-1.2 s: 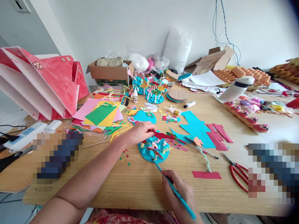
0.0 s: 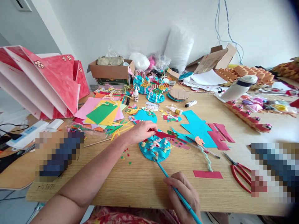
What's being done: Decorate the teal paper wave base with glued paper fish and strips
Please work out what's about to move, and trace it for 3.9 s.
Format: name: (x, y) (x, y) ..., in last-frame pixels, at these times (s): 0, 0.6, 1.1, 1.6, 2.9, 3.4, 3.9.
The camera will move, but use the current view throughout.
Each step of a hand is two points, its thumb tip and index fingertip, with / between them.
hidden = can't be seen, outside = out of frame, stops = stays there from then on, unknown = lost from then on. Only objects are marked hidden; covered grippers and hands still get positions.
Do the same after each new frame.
teal marker pen: (178, 192) (176, 190) hidden hidden (175, 163) (174, 166) (182, 164)
teal paper wave base with a large red fish: (155, 148) (155, 148) (155, 148) (158, 144) (157, 141) stops
right hand: (170, 186)/(163, 183) (167, 182)/(160, 177) unknown

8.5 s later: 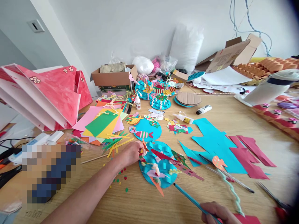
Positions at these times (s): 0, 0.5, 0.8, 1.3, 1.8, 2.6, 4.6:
teal marker pen: hidden hidden hidden (229, 218) (203, 196) (191, 194) (191, 194)
left hand: (142, 154)/(143, 158) (140, 152)/(141, 151) (133, 149)/(133, 151) (129, 163)/(130, 166) (138, 143)/(151, 138) (141, 145)/(147, 149) (135, 145)/(143, 139)

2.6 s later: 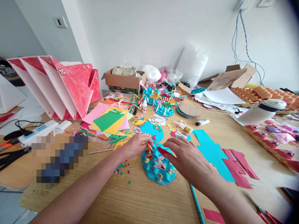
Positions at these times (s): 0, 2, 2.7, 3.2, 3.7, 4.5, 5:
teal marker pen: (196, 200) (196, 200) (196, 200) (196, 199) (207, 163) (179, 142) (175, 144)
left hand: (147, 143)/(152, 147) (141, 143)/(149, 139) (135, 159)/(137, 160) (137, 184)/(142, 188) (138, 188)/(150, 186) (142, 190)/(153, 183) (141, 191)/(153, 185)

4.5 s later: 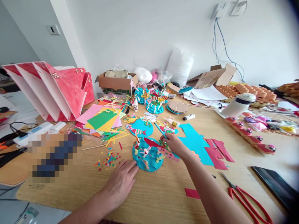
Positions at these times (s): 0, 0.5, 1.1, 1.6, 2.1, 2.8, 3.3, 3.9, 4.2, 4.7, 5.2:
teal marker pen: (163, 133) (159, 135) (162, 140) (168, 145) (163, 141) (168, 151) (174, 156) (159, 139) (161, 140) (166, 150) (178, 161)
teal paper wave base with a large red fish: (148, 155) (148, 156) (147, 161) (148, 160) (149, 160) (147, 162) (146, 161) (145, 162) (145, 161) (144, 162) (143, 159)
left hand: (131, 177)/(141, 170) (130, 178)/(141, 172) (125, 172)/(138, 168) (126, 164)/(135, 163) (122, 172)/(136, 166) (122, 160)/(130, 162) (116, 150)/(123, 152) (142, 202)/(150, 194) (142, 206)/(148, 189) (133, 194)/(140, 184) (125, 183)/(135, 174)
right hand: (163, 139)/(161, 141) (162, 139)/(158, 141) (166, 147)/(162, 149) (169, 153)/(166, 155) (165, 147)/(162, 149) (168, 158)/(166, 158) (170, 163)/(168, 162) (161, 145)/(157, 144) (162, 147)/(158, 146) (165, 156)/(161, 154) (176, 170)/(173, 170)

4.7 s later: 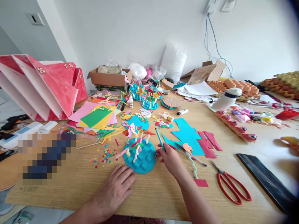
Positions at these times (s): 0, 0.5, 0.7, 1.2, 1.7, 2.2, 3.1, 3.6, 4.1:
teal marker pen: (162, 143) (172, 153) (175, 161) (161, 151) stops
orange paper fish on a wavy pale green stem: (191, 159) (191, 159) (191, 159) (191, 159) (191, 157) (205, 152) (182, 148) (181, 157) (175, 158)
left hand: (130, 187)/(137, 177) (123, 178)/(132, 169) (122, 176)/(132, 167) (122, 173)/(131, 166) (142, 179)/(150, 181) (164, 180)/(169, 174) (160, 159)/(162, 155) (158, 164)/(156, 165) (156, 169)/(153, 166)
right hand: (160, 149)/(157, 148) (171, 162)/(168, 162) (179, 167)/(175, 167) (177, 166)/(176, 167) (192, 162)/(193, 167) (199, 160)/(197, 165) (168, 153)/(167, 154) (162, 160)/(161, 162) (159, 163)/(159, 167)

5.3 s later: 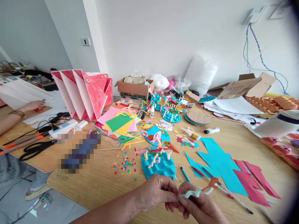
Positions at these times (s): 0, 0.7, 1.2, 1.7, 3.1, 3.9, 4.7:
orange paper fish on a wavy pale green stem: (199, 192) (212, 190) (203, 194) (191, 190) (186, 191) (182, 192) (200, 203)
left hand: (184, 198)/(180, 199) (180, 183)/(180, 190) (183, 188)/(179, 194) (178, 191)/(175, 196) (180, 193)/(174, 201) (170, 190)/(167, 195) (175, 189)/(172, 197)
right hand: (180, 195)/(179, 203) (184, 185)/(184, 190) (181, 188)/(179, 196) (180, 193)/(176, 194) (178, 195)/(172, 199) (174, 192)/(169, 192) (174, 191)/(174, 197)

